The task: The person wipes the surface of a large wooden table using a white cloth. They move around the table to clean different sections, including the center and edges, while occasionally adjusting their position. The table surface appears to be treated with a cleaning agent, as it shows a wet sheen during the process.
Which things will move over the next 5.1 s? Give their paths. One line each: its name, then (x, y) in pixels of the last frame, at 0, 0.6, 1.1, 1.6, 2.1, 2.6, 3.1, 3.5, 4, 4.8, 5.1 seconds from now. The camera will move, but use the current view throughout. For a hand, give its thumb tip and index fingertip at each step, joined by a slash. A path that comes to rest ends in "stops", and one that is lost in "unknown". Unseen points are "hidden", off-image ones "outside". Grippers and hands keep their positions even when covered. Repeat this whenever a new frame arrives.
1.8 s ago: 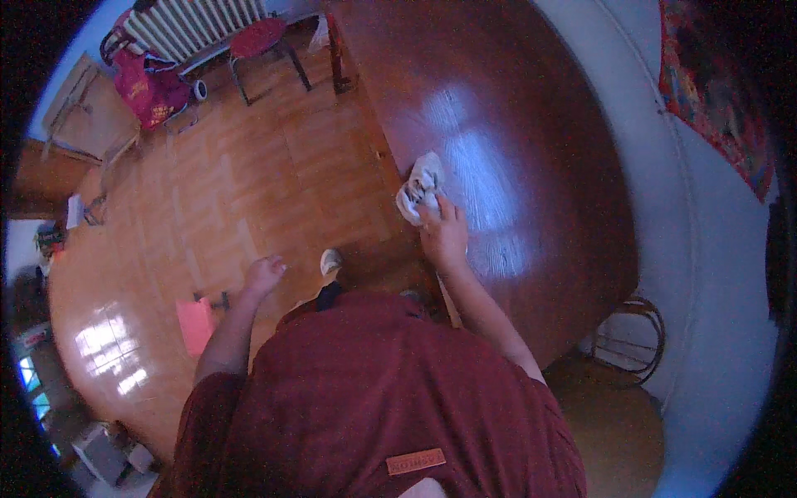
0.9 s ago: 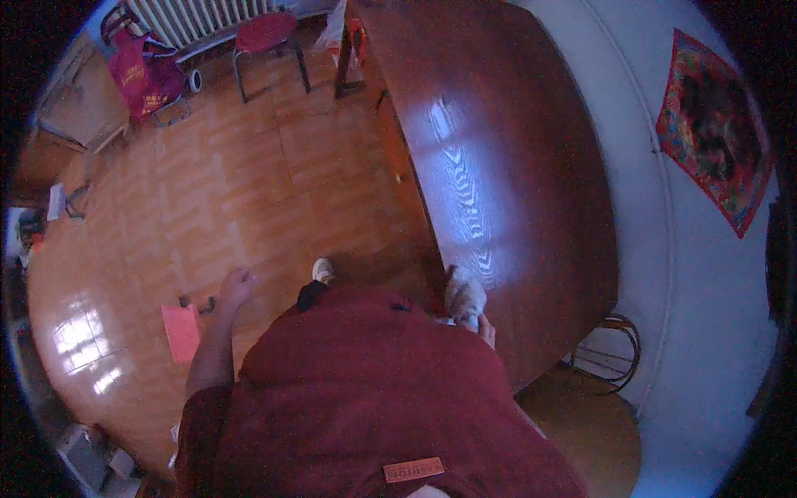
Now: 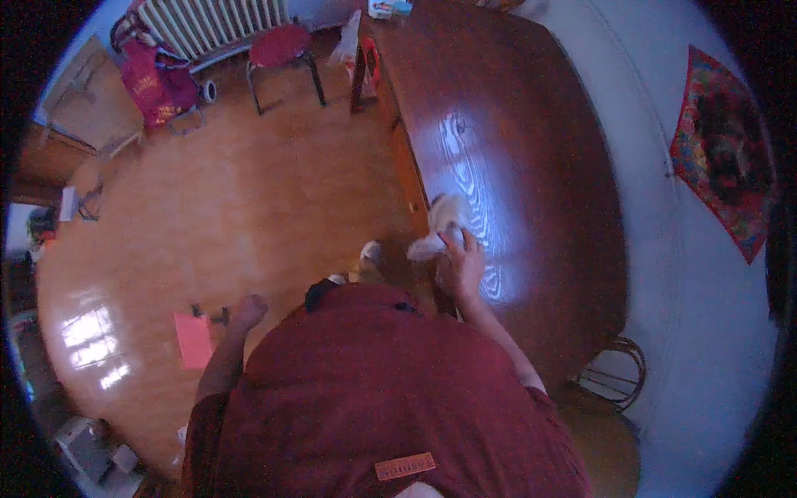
white cloth: (443, 227) (427, 221) (451, 248) (429, 189) (415, 141) (443, 183) (443, 238) (407, 141) (418, 148) (421, 129) (454, 226)
left hand: (267, 306)/(263, 305) (272, 294)/(267, 290) (272, 265)/(269, 265) (249, 264)/(246, 263) (247, 265)/(241, 268) (252, 278)/(248, 279) (261, 253)/(255, 257) (250, 250)/(246, 252) (254, 267)/(251, 262) (241, 252)/(239, 253) (243, 253)/(241, 245)
right hand: (445, 261)/(445, 240) (435, 248)/(438, 227) (452, 275)/(452, 252) (442, 220)/(442, 196) (423, 163)/(424, 143) (445, 207)/(447, 182) (448, 266)/(445, 245) (417, 173)/(417, 151) (425, 171)/(426, 149) (427, 151)/(428, 132) (455, 255)/(455, 230)

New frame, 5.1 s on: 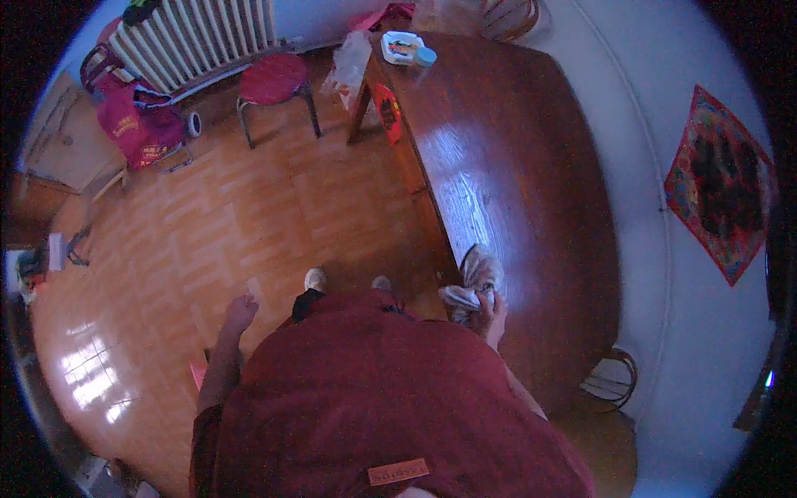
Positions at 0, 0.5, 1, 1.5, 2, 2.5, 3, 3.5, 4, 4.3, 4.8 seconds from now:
white cloth: (474, 281) (438, 180) (432, 181) (455, 250) (427, 177) (414, 127) (430, 164) (440, 222) (415, 148) (439, 188) (451, 208)
left hand: (256, 307)/(252, 298) (268, 271)/(262, 269) (255, 297)/(246, 287) (275, 264)/(272, 260) (263, 245)/(257, 247) (253, 244)/(247, 245) (245, 283)/(237, 280) (260, 253)/(254, 255) (282, 215)/(278, 210) (281, 240)/(274, 240) (296, 188)/(299, 194)
right hand: (476, 308)/(477, 286) (447, 208)/(448, 187) (444, 206)/(439, 186) (462, 275)/(462, 258) (442, 209)/(438, 188) (425, 151)/(423, 131) (441, 184)/(437, 160) (451, 245)/(448, 223) (433, 177)/(427, 155) (450, 210)/(449, 185) (460, 237)/(458, 214)

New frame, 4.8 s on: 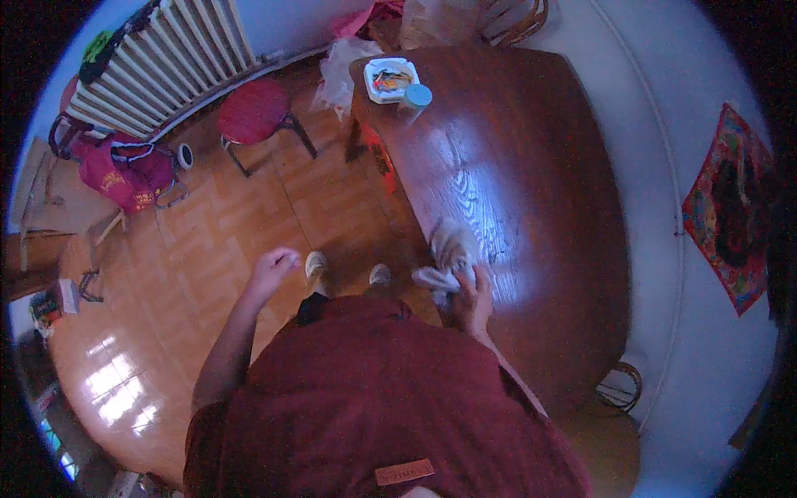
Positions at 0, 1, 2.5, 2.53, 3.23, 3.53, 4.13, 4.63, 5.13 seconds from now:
white cloth: (450, 259) (439, 239) (467, 255) (466, 240) (463, 248) (447, 222) (474, 171) (452, 148) (452, 113)
left hand: (292, 257)/(296, 260) outside (284, 272)/(281, 281) (283, 273)/(280, 282) (233, 294)/(230, 300) (240, 250)/(236, 258) (231, 254)/(228, 262) (242, 253)/(236, 256) (255, 209)/(248, 215)
right hand: (459, 287)/(456, 267) (453, 264)/(450, 244) (473, 280)/(475, 256) (474, 264)/(475, 240) (470, 267)/(472, 241) (461, 264)/(460, 238) (480, 190)/(482, 162) (475, 182)/(468, 158) (463, 139)/(460, 117)

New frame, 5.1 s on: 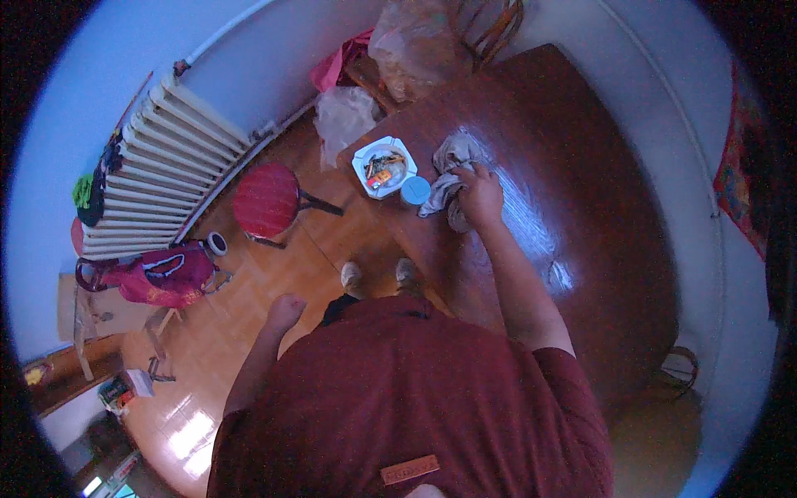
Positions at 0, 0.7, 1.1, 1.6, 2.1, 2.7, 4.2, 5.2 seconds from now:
white cloth: (452, 172) (463, 199) (486, 270) (510, 320) (467, 241) (456, 245) (528, 230) (513, 291)
left hand: (303, 302)/(298, 308) (293, 290)/(289, 293) (305, 288)/(303, 292) (303, 277)/(301, 282) (388, 284)/(394, 264) (453, 266)/(467, 245) (524, 249)/(539, 239) (489, 299)/(511, 297)
right hand: (470, 196)/(461, 174) (478, 226)/(475, 203) (487, 289)/(492, 267) (501, 344)/(511, 324) (458, 259)/(478, 235) (516, 373)/(529, 362) (463, 418)/(469, 414) (464, 399)/(465, 395)

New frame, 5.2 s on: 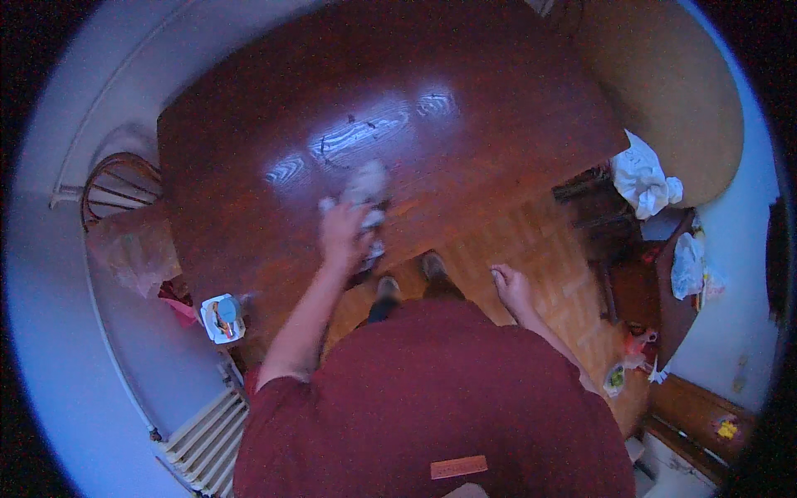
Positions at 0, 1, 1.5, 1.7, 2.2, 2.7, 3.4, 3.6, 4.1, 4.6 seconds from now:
white cloth: (361, 207) (366, 235) (493, 185) (411, 220) (495, 146) (362, 162) (409, 170) (465, 117) (448, 171) (481, 165)
left hand: (366, 236)/(366, 211) (373, 272)/(381, 244) (490, 219)/(501, 191) (418, 258)/(421, 229) (503, 172)/(507, 149) (377, 183)/(375, 160) (415, 189)/(416, 167) (471, 131)/(470, 114) (452, 192)/(457, 171) (478, 192)/(486, 172)
right hand: (495, 275)/(493, 270) (511, 321)/(510, 319) (558, 291)/(557, 289) (560, 298)/(559, 298) (557, 269)/(556, 267) (560, 274)/(558, 273) (570, 276)/(567, 274) (578, 279)/(577, 278) (567, 284)/(565, 282) (570, 278)/(568, 275)

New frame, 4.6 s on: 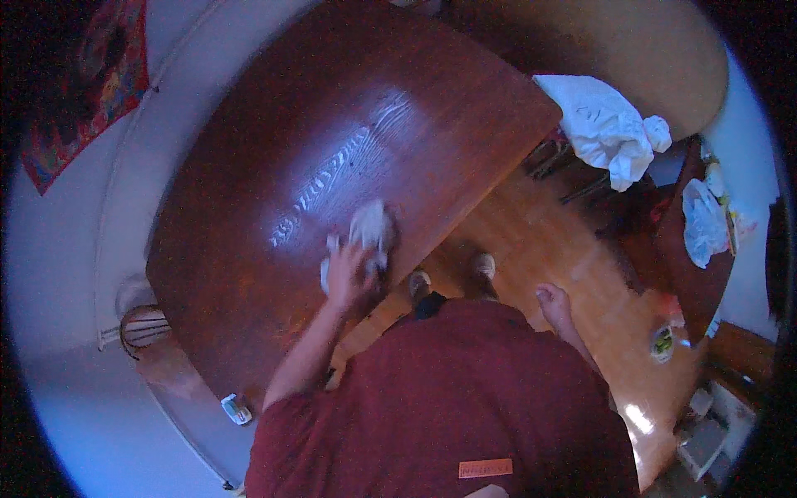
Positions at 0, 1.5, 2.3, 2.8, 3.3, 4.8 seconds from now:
white cloth: (365, 242) (383, 274) (372, 282) (409, 244) (486, 171) (484, 153)
left hand: (371, 270)/(372, 247) (388, 305)/(395, 284) (383, 310)/(381, 287) (409, 280)/(416, 257) (494, 200)/(498, 180) (487, 182)/(491, 165)
right hand: (540, 295)/(538, 290) (535, 304)/(534, 304) (533, 307)/(532, 304) (540, 298)/(539, 296) (561, 317)/(561, 319) (556, 230)/(554, 231)

